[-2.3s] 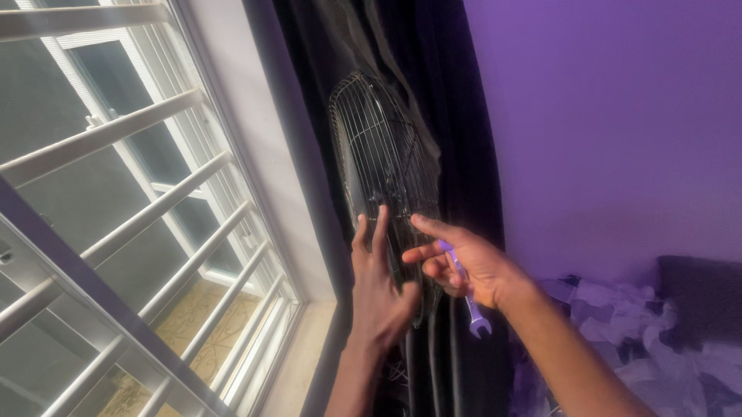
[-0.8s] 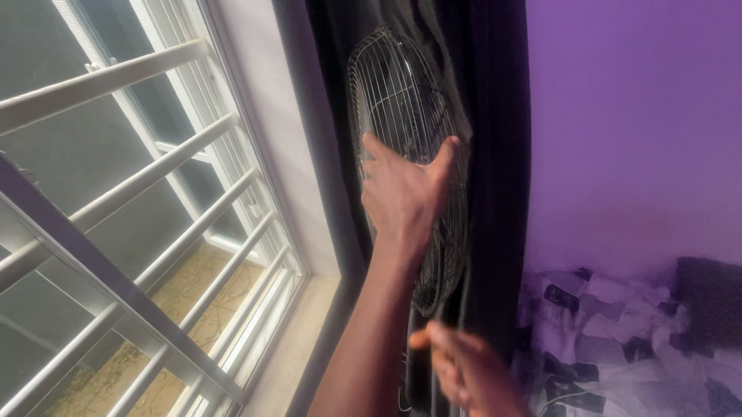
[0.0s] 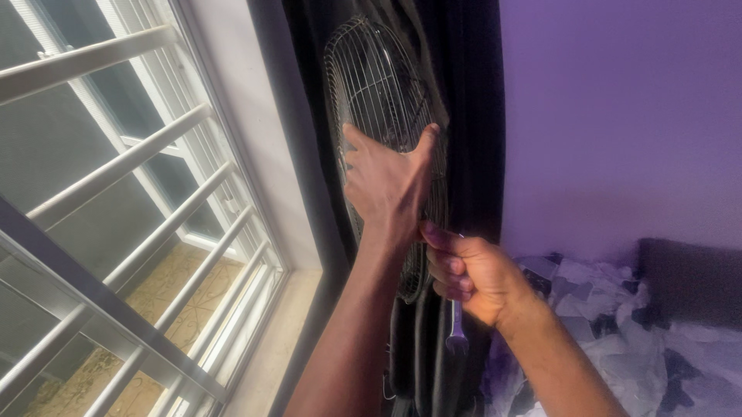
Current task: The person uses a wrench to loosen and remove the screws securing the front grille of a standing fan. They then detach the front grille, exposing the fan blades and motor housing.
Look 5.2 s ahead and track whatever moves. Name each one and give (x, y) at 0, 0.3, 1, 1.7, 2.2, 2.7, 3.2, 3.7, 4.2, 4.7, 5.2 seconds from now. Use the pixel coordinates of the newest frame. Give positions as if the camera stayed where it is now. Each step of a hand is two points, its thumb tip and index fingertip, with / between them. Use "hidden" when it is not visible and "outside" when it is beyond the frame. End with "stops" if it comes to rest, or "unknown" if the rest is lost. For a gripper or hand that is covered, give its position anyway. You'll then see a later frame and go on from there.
small silver wrench: (457, 301) (458, 297) (466, 294) (467, 326) (464, 374) (449, 339) (447, 314) (432, 305) (430, 305) (426, 299) (423, 305)
standing fan with wire grille: (386, 158) (388, 155) (383, 158) (385, 154) (388, 149) (372, 148) (386, 135) (385, 134) (388, 138) stops
left hand: (433, 128)/(339, 130) (438, 125)/(337, 126) (427, 176)/(342, 147) (390, 201)/(353, 178) (384, 290)/(378, 281) (431, 258)/(348, 200) (433, 243)/(357, 188) (432, 246)/(350, 195) (433, 243)/(355, 193) (434, 240)/(357, 194) (432, 236)/(353, 194)
right hand: (432, 227)/(446, 247) (433, 227)/(439, 244) (426, 225)/(416, 253) (442, 265)/(435, 269) (482, 335)/(459, 339) (489, 321)/(463, 326) (455, 318)/(448, 307) (434, 317)/(426, 301) (430, 303)/(419, 295) (434, 308)/(426, 302) (420, 314)/(417, 291)

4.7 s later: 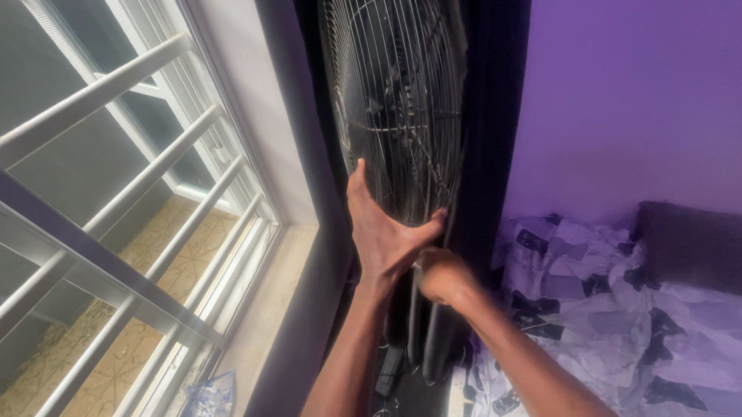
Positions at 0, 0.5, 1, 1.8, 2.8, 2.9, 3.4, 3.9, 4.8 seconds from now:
small silver wrench: (424, 271) (422, 279) (432, 273) (424, 269) (428, 275) (429, 275) (433, 282) (428, 276) (440, 253)
standing fan with wire grille: (397, 102) (394, 100) (391, 98) (393, 102) (399, 103) (400, 102) (407, 113) (402, 118) (410, 120)
left hand: (440, 216)/(356, 164) (437, 212)/(351, 163) (442, 210)/(350, 162) (437, 209)/(348, 163) (443, 240)/(352, 160) (443, 238)/(353, 160) (446, 256)/(357, 167) stops
right hand: (432, 280)/(424, 273) (418, 287)/(415, 264) (436, 278)/(435, 263) (422, 270)/(414, 260) (428, 282)/(426, 275) (425, 280)/(423, 273) (429, 276)/(413, 289) (427, 276)/(424, 286) (437, 256)/(433, 273)

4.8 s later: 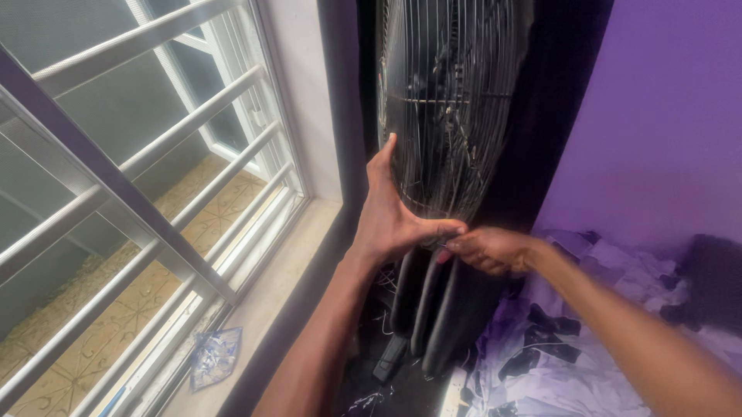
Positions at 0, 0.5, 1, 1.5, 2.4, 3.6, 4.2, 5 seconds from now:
small silver wrench: (454, 241) (454, 258) (452, 263) (454, 245) (458, 253) (456, 247) (444, 253) (450, 249)
standing fan with wire grille: (446, 90) (454, 88) (456, 90) (458, 98) (458, 94) (457, 109) (461, 105) (459, 102)
left hand: (461, 232)/(385, 133) (464, 235)/(386, 130) (463, 233)/(386, 128) (467, 234)/(392, 127) stops
right hand: (451, 243)/(443, 261) (448, 252)/(441, 268) (439, 252)/(431, 263) (438, 248)/(436, 259) (459, 251)/(451, 253) (446, 240)/(445, 247) (441, 256)/(437, 253) (454, 245)/(452, 242)

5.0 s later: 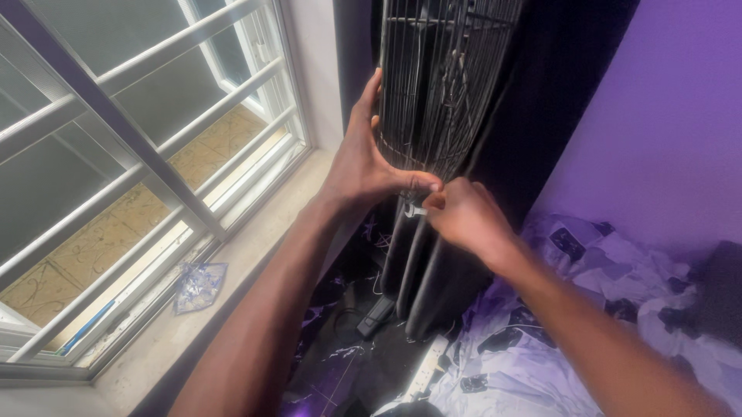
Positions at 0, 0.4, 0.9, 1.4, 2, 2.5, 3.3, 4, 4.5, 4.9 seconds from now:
small silver wrench: (428, 213) (421, 211) (420, 224) (425, 222) (417, 223) (410, 227) (417, 224) (401, 222) (406, 225) (411, 238)
standing fan with wire grille: (444, 46) (443, 58) (439, 51) (429, 49) (429, 70) (436, 54) (427, 47) (426, 54) (427, 52) (431, 43)
right hand: (431, 209)/(432, 207) (426, 211)/(424, 213) (417, 232)/(417, 221) (424, 227)/(429, 215) (417, 223)/(422, 234) (403, 243)/(413, 212) (419, 221)/(419, 227) (391, 241)/(399, 217) (394, 237)/(397, 225) (409, 247)/(413, 243)

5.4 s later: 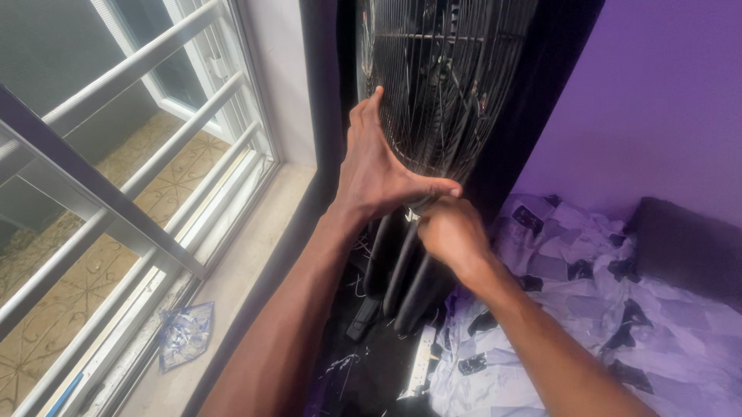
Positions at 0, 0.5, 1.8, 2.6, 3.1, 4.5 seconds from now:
small silver wrench: (421, 217) (418, 226) (429, 215) (438, 211) (431, 205) (358, 235)
standing fan with wire grille: (442, 50) (447, 49) (457, 35) (458, 44) (461, 48) (447, 43)
left hand: (455, 195)/(371, 86) (459, 190)/(373, 85) (453, 188)/(373, 81) (457, 185)/(375, 82) (459, 189)/(380, 84) (369, 226)/(379, 220)
right hand: (427, 220)/(429, 225) (415, 232)/(414, 230) (434, 214)/(429, 229) (441, 205)/(437, 221) (433, 201)/(426, 215) (430, 205)/(415, 205)

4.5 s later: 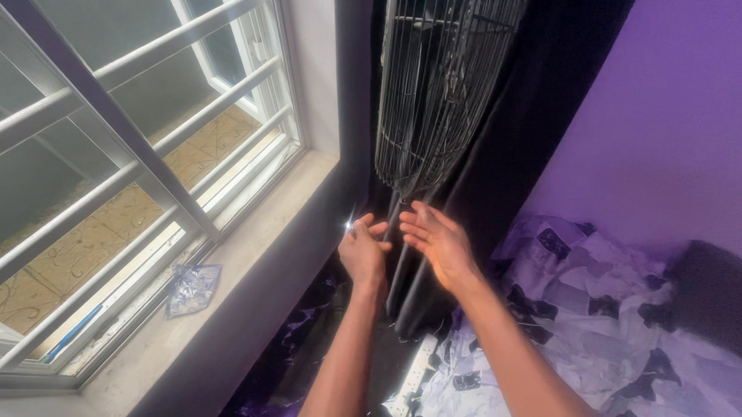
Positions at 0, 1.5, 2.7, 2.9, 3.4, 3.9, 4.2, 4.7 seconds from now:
small silver wrench: (350, 228) (375, 204) (378, 197) (380, 195) (378, 196) (380, 198) (376, 197) (375, 226)
left hand: (361, 221)/(373, 217) (394, 197)/(392, 186) (390, 196)/(386, 195) (390, 196)/(390, 201) (391, 196)/(394, 209) (395, 192)/(406, 200) (390, 196)/(399, 199) (394, 229)/(390, 216)
right hand: (422, 210)/(410, 209) (408, 194)/(394, 192) (405, 200)/(394, 204) (403, 200)/(392, 204) (402, 201)/(395, 206) (405, 197)/(399, 199) (400, 203)/(393, 201) (410, 237)/(406, 230)

